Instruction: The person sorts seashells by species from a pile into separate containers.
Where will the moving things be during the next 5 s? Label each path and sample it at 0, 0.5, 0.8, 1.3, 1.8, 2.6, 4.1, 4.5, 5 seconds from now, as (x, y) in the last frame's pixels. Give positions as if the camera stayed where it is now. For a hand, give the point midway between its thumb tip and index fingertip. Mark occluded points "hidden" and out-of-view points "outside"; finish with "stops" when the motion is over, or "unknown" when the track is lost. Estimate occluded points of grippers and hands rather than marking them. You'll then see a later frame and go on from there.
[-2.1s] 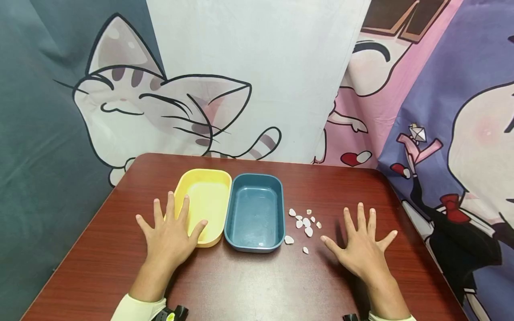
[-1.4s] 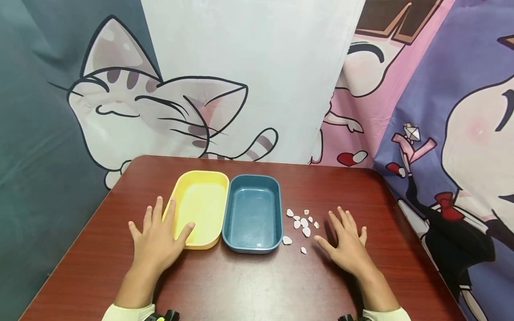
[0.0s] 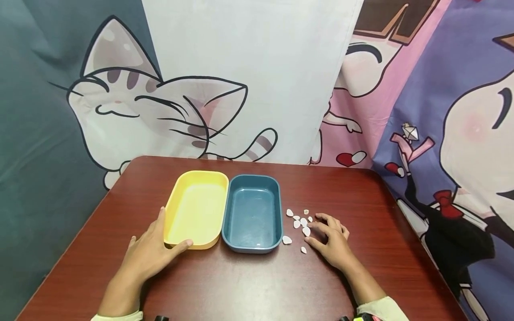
white seashell: (306, 231) (307, 231) (305, 227) (297, 211) (281, 206) (267, 217) stops
right hand: (306, 235) (307, 235) (306, 230) (296, 215) (280, 210) (289, 202) (302, 223) stops

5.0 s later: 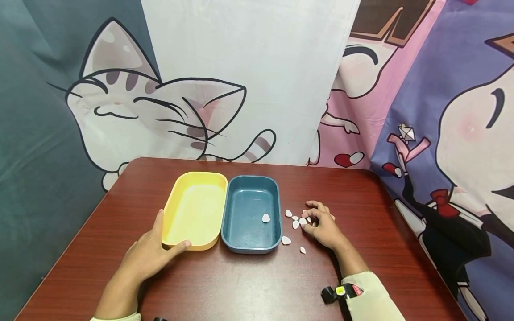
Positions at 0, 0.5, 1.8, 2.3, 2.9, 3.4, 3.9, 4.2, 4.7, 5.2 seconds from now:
white seashell: (303, 221) (303, 217) (271, 206) (258, 224) stops
right hand: (302, 225) (302, 220) (270, 209) (269, 208) (289, 207) (292, 210) (291, 215) (289, 215) stops

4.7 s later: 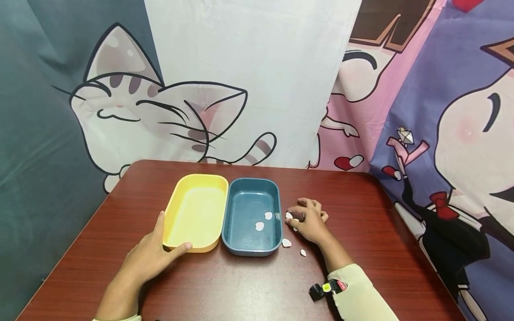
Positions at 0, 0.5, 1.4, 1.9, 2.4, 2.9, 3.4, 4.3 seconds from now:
white seashell: (288, 216) (289, 216) (290, 210) (293, 203) (284, 203) (269, 210) (270, 244) (270, 244)
right hand: (286, 217) (287, 218) (289, 212) (291, 205) (281, 205) (267, 212) (263, 214) (282, 216)

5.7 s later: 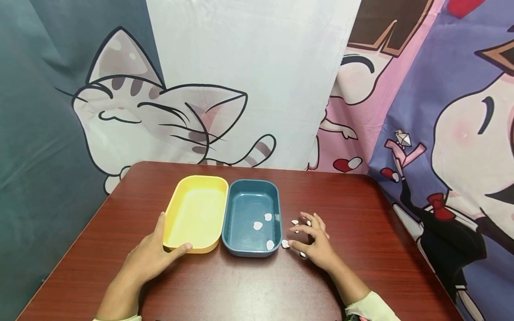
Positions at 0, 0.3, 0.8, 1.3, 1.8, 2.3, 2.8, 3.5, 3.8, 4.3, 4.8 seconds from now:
white seashell: (285, 243) (285, 243) (285, 243) (286, 244) (287, 239) (291, 225) (288, 216) (270, 210) (266, 209) (267, 246) (267, 246)
right hand: (289, 239) (287, 244) (284, 248) (285, 248) (287, 243) (290, 230) (287, 219) (269, 213) (264, 212) (267, 212) (280, 211)

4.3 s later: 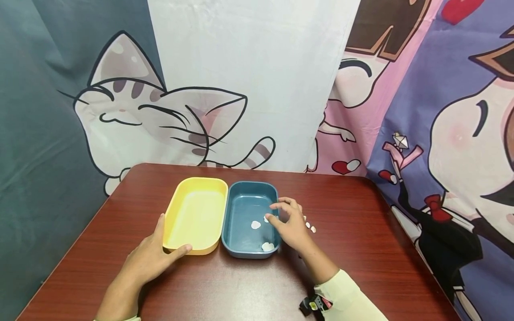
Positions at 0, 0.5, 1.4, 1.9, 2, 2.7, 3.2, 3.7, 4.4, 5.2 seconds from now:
white seashell: (296, 229) (296, 229) (296, 229) (296, 229) (296, 229) (296, 230) (296, 230) (296, 230) (298, 227) (295, 214)
right hand: (266, 213) (279, 212) (297, 220) (301, 223) (300, 224) (295, 233) (296, 235) (295, 235) (298, 231) (294, 217)

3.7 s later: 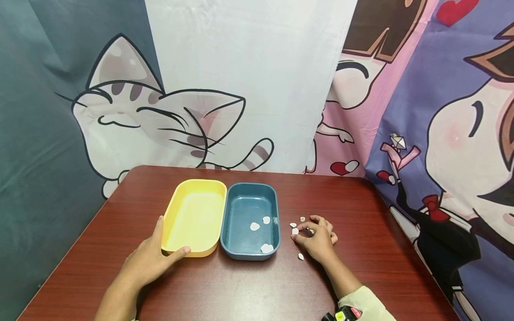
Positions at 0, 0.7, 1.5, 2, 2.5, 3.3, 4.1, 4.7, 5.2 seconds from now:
white seashell: (295, 231) (297, 228) (293, 215) (276, 209) (267, 205) (263, 225) stops
right hand: (294, 236) (297, 232) (292, 218) (276, 211) (265, 208) (266, 208) (286, 210) (295, 214) (295, 220)

